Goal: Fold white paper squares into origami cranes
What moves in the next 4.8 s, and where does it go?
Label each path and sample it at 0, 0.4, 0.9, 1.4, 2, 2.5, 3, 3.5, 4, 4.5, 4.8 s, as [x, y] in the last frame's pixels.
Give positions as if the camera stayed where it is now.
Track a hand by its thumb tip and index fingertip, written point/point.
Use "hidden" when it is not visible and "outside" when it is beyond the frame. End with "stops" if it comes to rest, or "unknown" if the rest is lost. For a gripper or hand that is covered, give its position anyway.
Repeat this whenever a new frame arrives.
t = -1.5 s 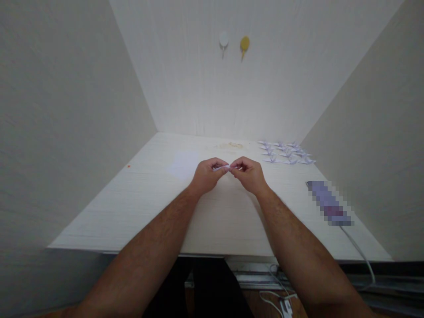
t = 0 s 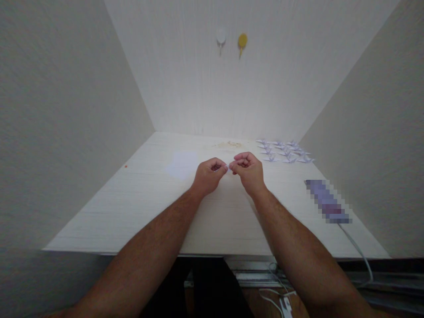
left hand: [228, 167]/[225, 170] [229, 166]/[225, 169] [228, 175]/[224, 179] [227, 167]/[222, 169] [227, 172]/[222, 170] [225, 168]/[221, 166] [228, 169]/[223, 167] [227, 168]/[226, 172] stops
right hand: [230, 164]/[236, 159] [228, 165]/[230, 166] [228, 170]/[230, 172] [225, 169]/[229, 173] [227, 171]/[229, 174] [226, 172]/[229, 174] [228, 165]/[234, 164] [228, 168]/[231, 167] [229, 170]/[228, 171] stops

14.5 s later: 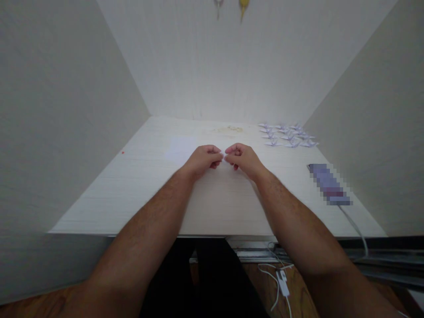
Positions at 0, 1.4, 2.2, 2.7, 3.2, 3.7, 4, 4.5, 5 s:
right hand: [225, 159]/[227, 154] [228, 151]/[230, 147] [229, 152]/[228, 154] [227, 150]/[229, 151] [227, 148]/[229, 151] [229, 149]/[230, 152] [230, 150]/[231, 153] [228, 151]/[230, 144] [226, 153]/[231, 151]

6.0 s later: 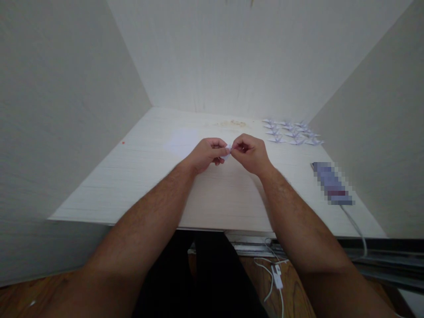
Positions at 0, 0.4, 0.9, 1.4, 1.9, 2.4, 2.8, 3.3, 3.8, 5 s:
white paper origami crane: [228, 151] [228, 149] [227, 144] [227, 144] [226, 144] [226, 143] [225, 143] [226, 143] [224, 142] [228, 143]
left hand: [232, 152]/[227, 151] [232, 151]/[227, 151] [232, 146]/[227, 147] [231, 145]/[228, 146] [231, 145]/[228, 148] [230, 143]/[227, 145] stops

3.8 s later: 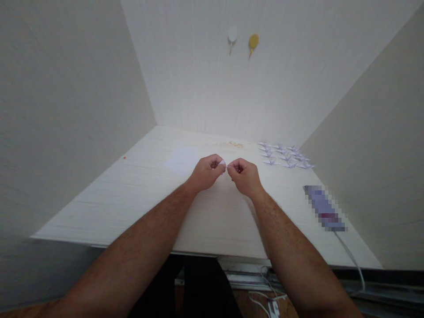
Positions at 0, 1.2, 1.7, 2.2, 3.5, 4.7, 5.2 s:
right hand: [229, 167]/[229, 170] [230, 166]/[232, 170] [228, 165]/[231, 162] [230, 164]/[230, 167] [228, 168]/[225, 167] [227, 168]/[229, 174] [226, 171]/[229, 177]

